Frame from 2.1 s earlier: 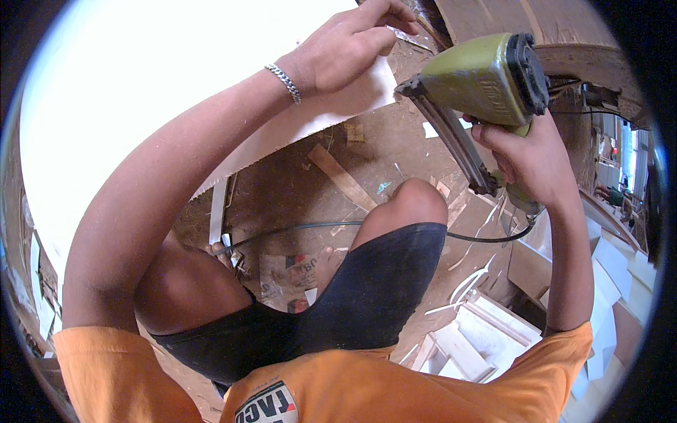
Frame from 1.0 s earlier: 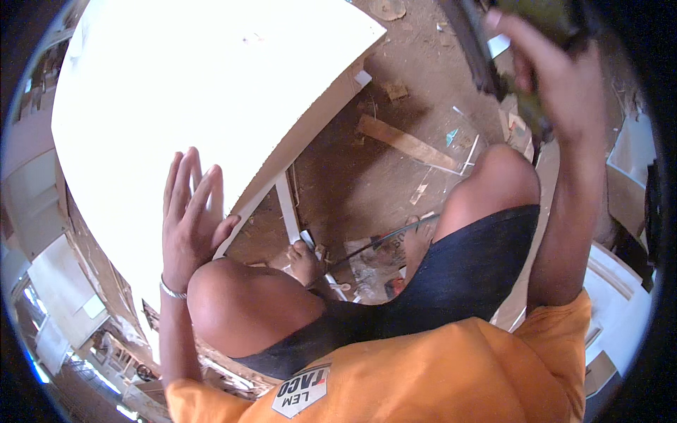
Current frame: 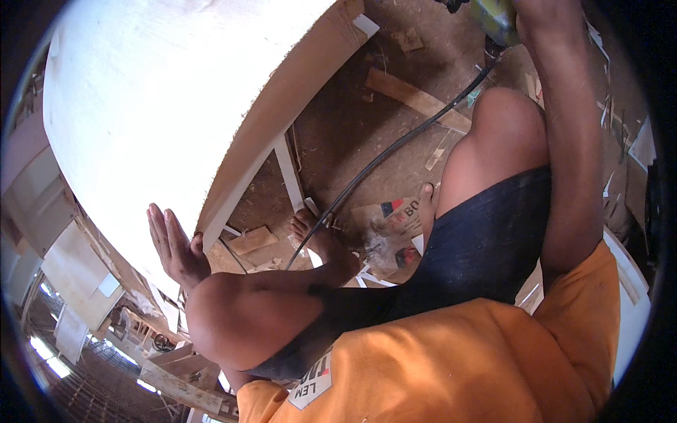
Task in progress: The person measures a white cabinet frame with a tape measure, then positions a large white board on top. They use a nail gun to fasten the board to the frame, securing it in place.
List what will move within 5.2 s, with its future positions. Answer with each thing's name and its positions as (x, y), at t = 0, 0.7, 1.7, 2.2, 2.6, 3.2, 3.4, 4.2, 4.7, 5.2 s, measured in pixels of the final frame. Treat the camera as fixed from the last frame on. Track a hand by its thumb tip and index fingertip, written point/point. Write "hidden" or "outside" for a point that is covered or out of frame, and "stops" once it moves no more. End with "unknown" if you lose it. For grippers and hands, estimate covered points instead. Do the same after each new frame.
green pneumatic nail gun: (491, 15) (487, 25) (620, 204) outside outside (518, 4) (595, 116) (421, 166) (195, 164) (189, 163)
left hand: (199, 231)/(167, 207) (198, 222)/(167, 192) (218, 173)/(223, 127) (213, 197)/(217, 159) (219, 198)/(216, 161) (222, 194)/(213, 162) (214, 203)/(192, 166) (212, 207)/(182, 174) stops

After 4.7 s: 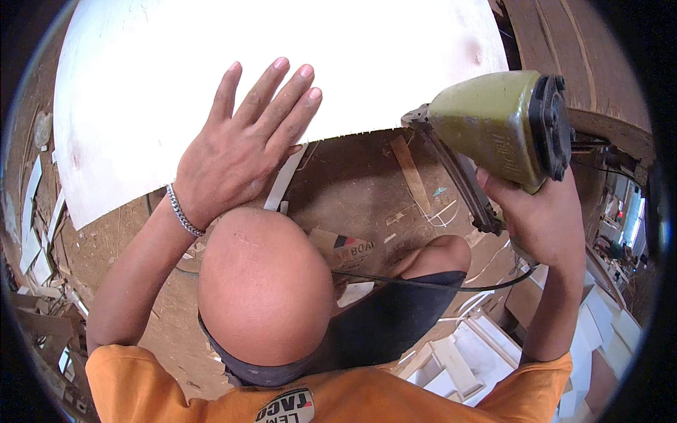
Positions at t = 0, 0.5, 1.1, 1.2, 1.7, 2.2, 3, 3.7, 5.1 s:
green pneumatic nail gun: (495, 137) (502, 138) (537, 152) (533, 146) (534, 143) (538, 141) (516, 162) (331, 163) (464, 163)
left hand: (290, 144)/(316, 90) (286, 141)/(320, 90) (292, 146)/(320, 88) (291, 146)/(319, 88) (280, 138)/(315, 87) (279, 133)/(319, 86) (190, 155)/(193, 114) (217, 157)/(178, 110) (231, 148)/(201, 98)
right hand: (483, 174)/(491, 134) (496, 172)/(497, 139) (522, 172)/(526, 157) (517, 172)/(520, 150) (519, 174)/(518, 161) (527, 166)/(528, 160) (508, 184)/(512, 182) (315, 201)/(355, 203) (435, 207)/(457, 215)

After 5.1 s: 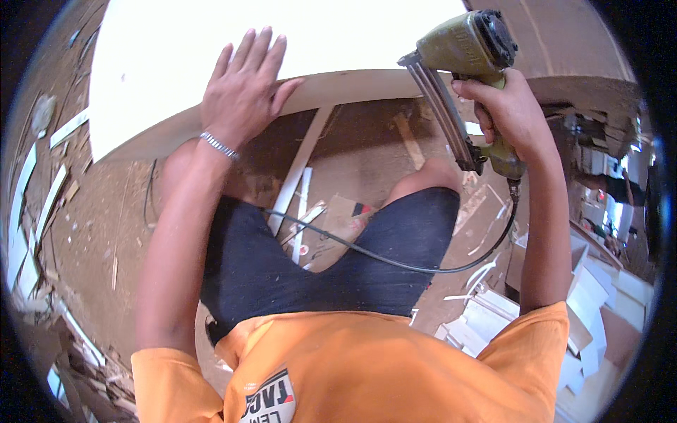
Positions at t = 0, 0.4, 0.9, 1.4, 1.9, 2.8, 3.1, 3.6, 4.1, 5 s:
green pneumatic nail gun: (468, 61) (410, 79) (279, 50) (260, 44) (248, 40) (242, 56) (260, 52) (268, 54) (269, 52) (341, 45)
left hand: (299, 77)/(280, 37) (160, 122)/(168, 86) (174, 120)/(152, 79) (179, 116)/(158, 84) (104, 64)/(98, 73) (105, 68)/(100, 80) (186, 108)/(177, 68) (194, 107)/(179, 67) stops
right hand: (460, 85)/(471, 99) (400, 101)/(406, 96) (270, 80)/(302, 76) (260, 76)/(290, 83) (258, 81)/(288, 84) (246, 80)/(277, 76) (265, 77)/(296, 79) (275, 79)/(315, 91) (274, 75)/(302, 73) (344, 77)/(363, 80)

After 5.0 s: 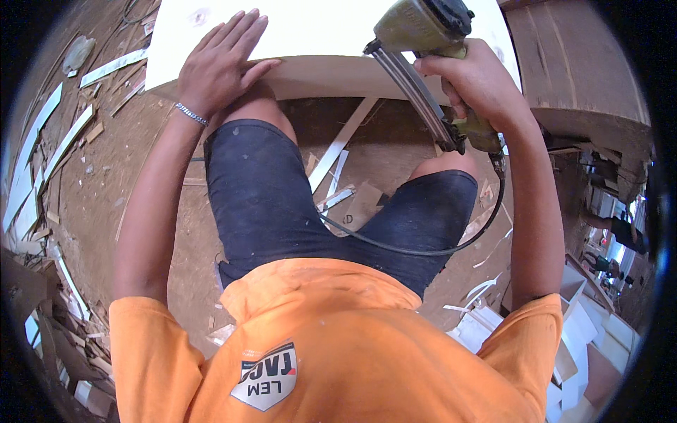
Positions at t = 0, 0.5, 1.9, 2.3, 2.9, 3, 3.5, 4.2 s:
green pneumatic nail gun: (425, 42) (427, 36) (317, 13) (324, 18) (321, 23) (319, 22) (338, 22) outside
left hand: (273, 59)/(267, 17) (166, 84)/(161, 50) outside outside outside outside outside outside
right hand: (424, 68)/(434, 75) (427, 57)/(436, 65) (320, 41)/(338, 49) (317, 45)/(338, 47) (315, 52)/(336, 49) (310, 51)/(335, 52) (326, 50)/(341, 45) (319, 2)/outside

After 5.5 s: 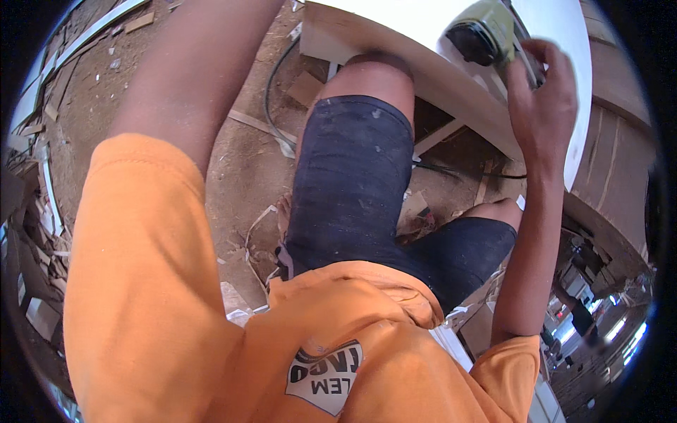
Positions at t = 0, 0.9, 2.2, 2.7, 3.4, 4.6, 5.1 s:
green pneumatic nail gun: (489, 37) outside outside outside (519, 57) (598, 164) (553, 233)
left hand: outside outside outside outside outside outside (477, 88)/(496, 58)
right hand: (498, 58)/(514, 35) outside/(438, 7) (442, 14)/(464, 3) (476, 22)/(475, 15) (519, 85)/(516, 72) (580, 171)/(576, 170) (552, 227)/(549, 227)

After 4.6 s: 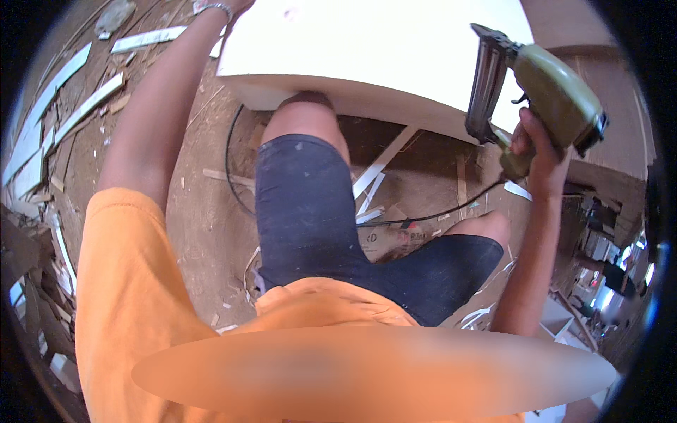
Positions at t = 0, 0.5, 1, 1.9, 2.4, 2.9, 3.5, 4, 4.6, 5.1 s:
green pneumatic nail gun: (540, 100) (535, 198) (523, 211) (514, 200) (511, 197) (492, 217) (605, 315) hidden (639, 219) (593, 179)
black air hose: (413, 220) (413, 220) (413, 220) (413, 220) (413, 220) (413, 220) (441, 383) hidden (592, 43) (531, 72)
left hand: outside (389, 87)/(399, 50) (405, 91)/(428, 73) (314, 79)/(334, 50) (230, 15)/(209, 27) (218, 27)/(189, 38) outside unknown
right hand: (520, 117)/(519, 120) (531, 193)/(529, 194) (528, 204)/(524, 203) (524, 193)/(520, 194) (517, 191)/(514, 184) (495, 216)/(487, 202) (610, 313)/(610, 298) unknown

